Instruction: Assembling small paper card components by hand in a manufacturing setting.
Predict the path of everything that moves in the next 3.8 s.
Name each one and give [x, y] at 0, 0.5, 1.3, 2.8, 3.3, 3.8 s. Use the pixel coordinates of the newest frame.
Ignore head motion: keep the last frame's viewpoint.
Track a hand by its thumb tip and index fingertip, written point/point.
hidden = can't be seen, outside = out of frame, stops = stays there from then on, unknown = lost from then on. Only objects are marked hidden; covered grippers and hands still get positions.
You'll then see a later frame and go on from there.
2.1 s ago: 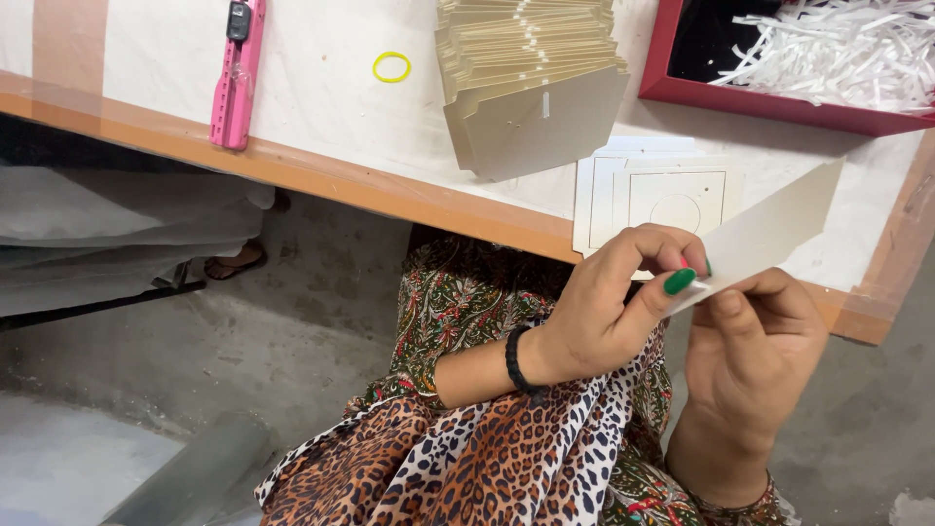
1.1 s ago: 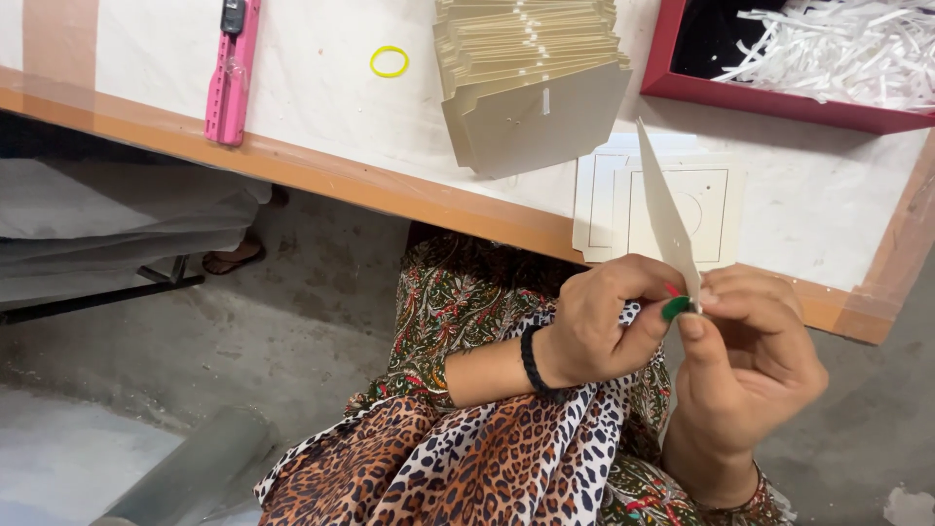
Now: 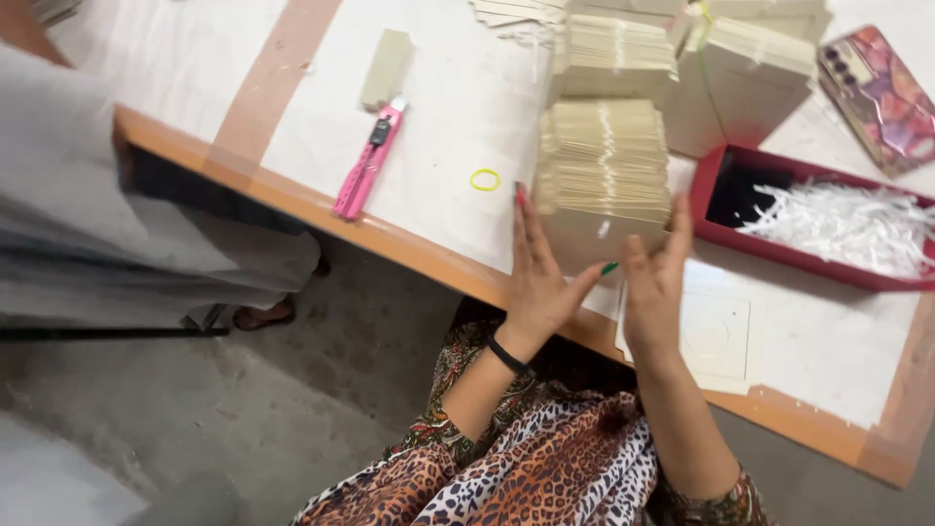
short white ribbon: hidden hidden [717, 336] [693, 354] [695, 354] [680, 351]
left hand: [599, 264]/[512, 194] [596, 273]/[510, 211] [696, 354]/[693, 329] [672, 352]/[685, 343] [680, 360]/[688, 346] [674, 359]/[674, 352]
right hand: [640, 237]/[693, 194] [785, 240]/[785, 227] [733, 334]/[725, 323] [674, 362]/[686, 345] [683, 362]/[690, 347] [672, 364]/[678, 352]

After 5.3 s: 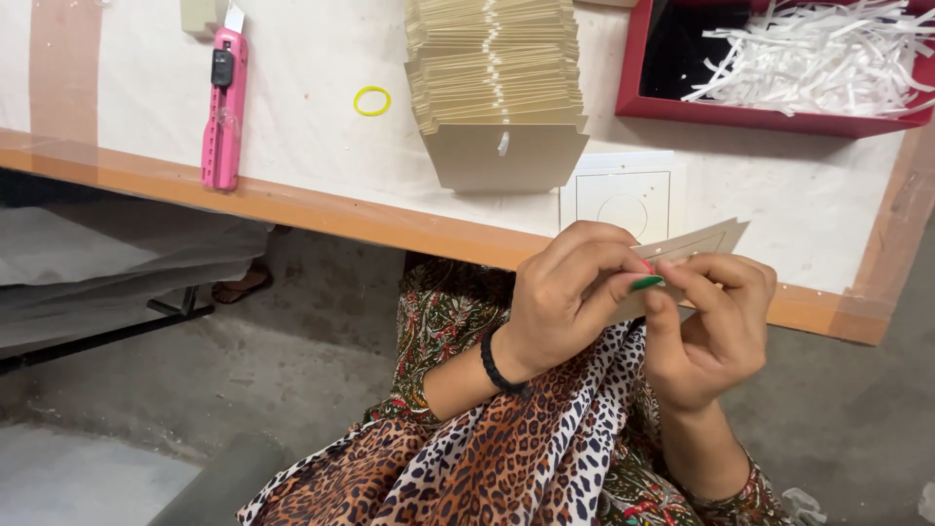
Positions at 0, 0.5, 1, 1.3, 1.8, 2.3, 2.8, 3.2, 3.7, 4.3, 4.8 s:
cream die-cut card: [684, 254] [676, 268] [702, 252] [700, 215] [679, 210] [698, 245] [652, 230] [649, 234] [618, 235] [491, 164] [525, 165]
short white ribbon: [656, 269] [695, 276] [701, 281] [721, 297] [694, 300] [669, 302] [686, 318] [689, 320] [660, 309] [582, 217] [527, 153]
left hand: [646, 276]/[641, 261] [649, 283]/[657, 245] [656, 296]/[671, 276] [677, 337]/[707, 310] [692, 304]/[674, 283] [647, 292]/[637, 279] [665, 310]/[645, 291] [667, 313]/[647, 295] [652, 301]/[633, 285] [520, 199]/[443, 142] [538, 206]/[430, 157]
right hand: [642, 282]/[664, 268] [702, 280]/[700, 284] [703, 274]/[701, 276] [744, 316]/[737, 284] [706, 319]/[703, 295] [694, 312]/[693, 297] [663, 331]/[682, 312] [673, 329]/[690, 311] [669, 306]/[679, 300] [545, 134]/[551, 123] [808, 92]/[800, 77]

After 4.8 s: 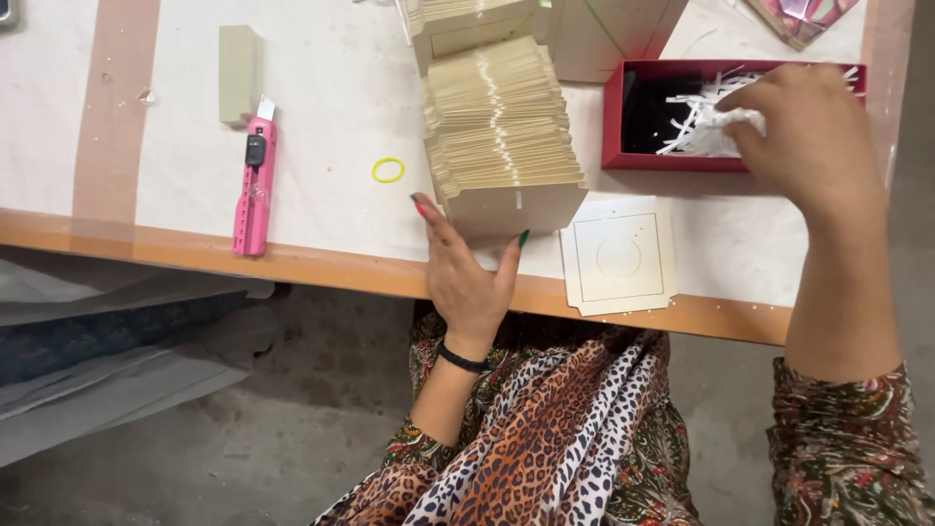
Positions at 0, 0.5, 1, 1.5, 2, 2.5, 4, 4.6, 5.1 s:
cream die-cut card: [619, 256] [619, 256] [619, 256] [619, 256] [619, 256] [619, 256] [617, 272] [654, 264] [669, 270]
short white ribbon: hidden hidden [706, 104] [677, 185] [637, 300] [646, 286] [664, 240] [641, 291] [657, 295]
left hand: [520, 238]/[418, 201] [508, 261]/[488, 243] [523, 266]/[517, 261] [640, 297]/[672, 315] [635, 333]/[640, 323] [626, 315]/[629, 300] [622, 261]/[622, 210] [619, 298]/[620, 282] [621, 295]/[622, 269]
right hand: [741, 122]/[732, 110] [729, 115]/[736, 115] [728, 110]/[723, 104] [674, 280]/[657, 275] [646, 307]/[641, 308] [640, 326]/[647, 300] [664, 247]/[674, 244] [637, 294]/[644, 295] [658, 295]/[658, 293]

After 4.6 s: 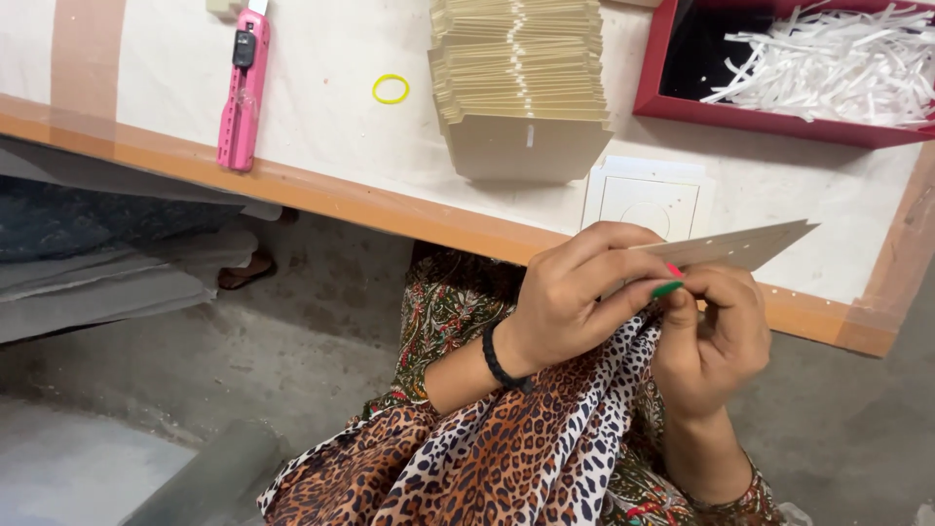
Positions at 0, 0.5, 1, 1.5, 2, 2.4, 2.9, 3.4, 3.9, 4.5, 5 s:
cream die-cut card: [716, 253] [732, 261] [742, 264] [732, 201] [699, 218] [731, 266] [663, 241] [623, 245] [546, 160] stops
short white ribbon: [682, 278] [702, 284] [721, 285] [746, 290] [708, 324] [699, 314] [693, 322] [668, 322] [553, 147] stops
left hand: [658, 283]/[662, 265] [661, 280]/[668, 252] [656, 292]/[692, 277] [700, 353]/[717, 297] [696, 302]/[682, 287] [681, 309]/[665, 293] [680, 316]/[655, 299] [661, 324]/[636, 303] [579, 275]/[560, 259] [565, 189]/[453, 125] [535, 186]/[447, 140]
right hand: [676, 280]/[683, 282] [700, 284]/[699, 282] [744, 282]/[742, 283] [758, 300]/[746, 297] [707, 328]/[715, 304] [730, 322]/[722, 321] [697, 341]/[694, 321] [674, 325]/[683, 320] [608, 244]/[616, 239] [741, 94]/[761, 70] [851, 61]/[850, 55]

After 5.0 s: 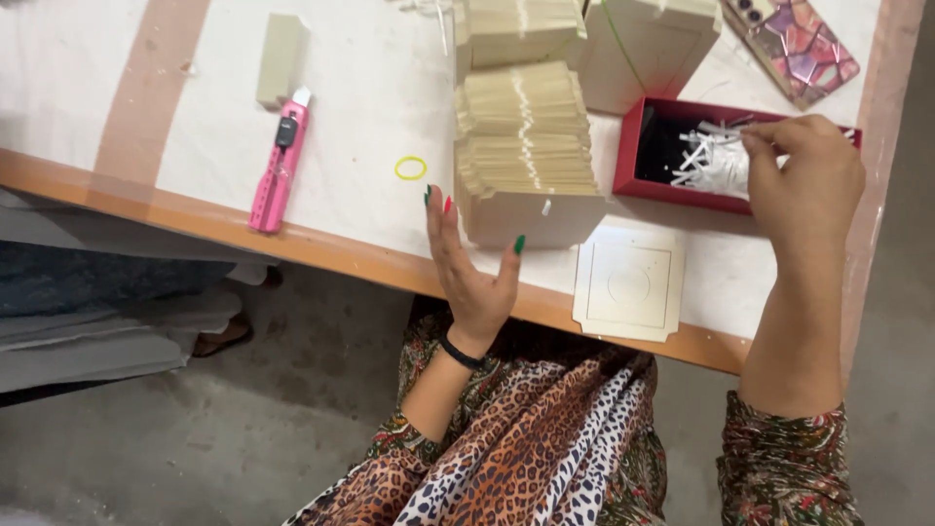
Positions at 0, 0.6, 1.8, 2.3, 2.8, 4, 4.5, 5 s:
cream die-cut card: [630, 283] [630, 283] [630, 283] [630, 283] [630, 283] [630, 283] [625, 278] [653, 288]
short white ribbon: [742, 131] [723, 161] [645, 321] [618, 318] [629, 326] [636, 250] [661, 274] [692, 302]
left hand: [519, 239]/[447, 199] [588, 301]/[588, 291] [620, 337]/[636, 338] [623, 336]/[618, 305] [612, 338]/[621, 328] [575, 294]/[572, 273] [605, 301]/[607, 272] [640, 283]/[651, 232]
right hand: [750, 146]/[749, 142] [726, 159]/[738, 161] [657, 328]/[643, 331] [626, 331]/[634, 327] [628, 344]/[633, 315] [638, 259]/[639, 253] [660, 254]/[661, 253] [691, 273]/[697, 267]

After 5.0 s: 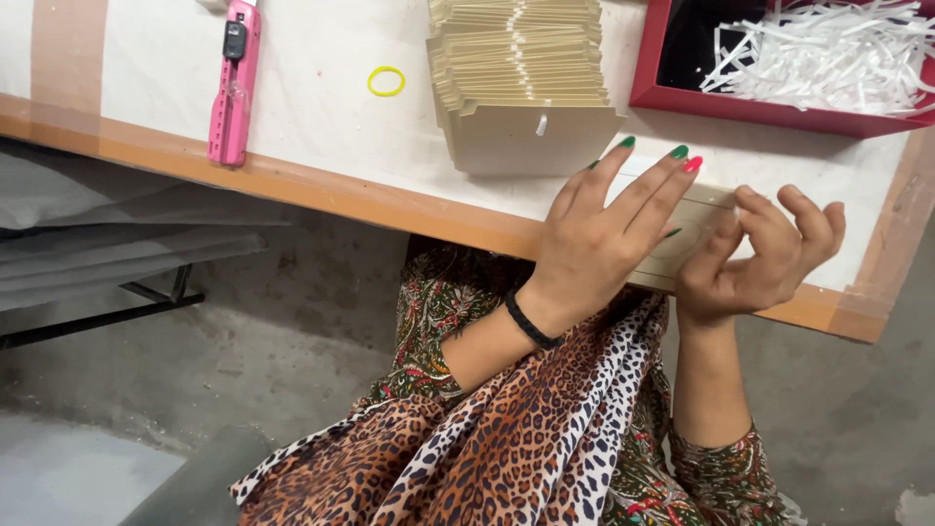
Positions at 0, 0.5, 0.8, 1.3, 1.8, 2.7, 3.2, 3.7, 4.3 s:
cream die-cut card: [536, 140] [536, 140] [528, 165] [525, 145] stops
cream die-cut card: [679, 237] [701, 257] [693, 222] [719, 201] [732, 211] [720, 239] [733, 209] [740, 176] [669, 222]
short white ribbon: [729, 247] [771, 292] [686, 250] [680, 245] [686, 245] [700, 245] [714, 265] [718, 279] hidden
left hand: [667, 223]/[686, 162] [667, 254]/[656, 230] [654, 214]/[663, 165] [655, 237]/[667, 207] [665, 247]/[668, 232] [642, 260]/[673, 237] [677, 293]/[703, 284] [702, 289]/[707, 261] [698, 294]/[689, 278]
right hand: [732, 212]/[741, 204] [758, 282]/[761, 278] [692, 255]/[693, 254] [682, 245]/[687, 250] [664, 263]/[684, 245] [708, 249]/[707, 259] [727, 274]/[724, 270] [731, 283]/[727, 279] [707, 299]/[710, 287]

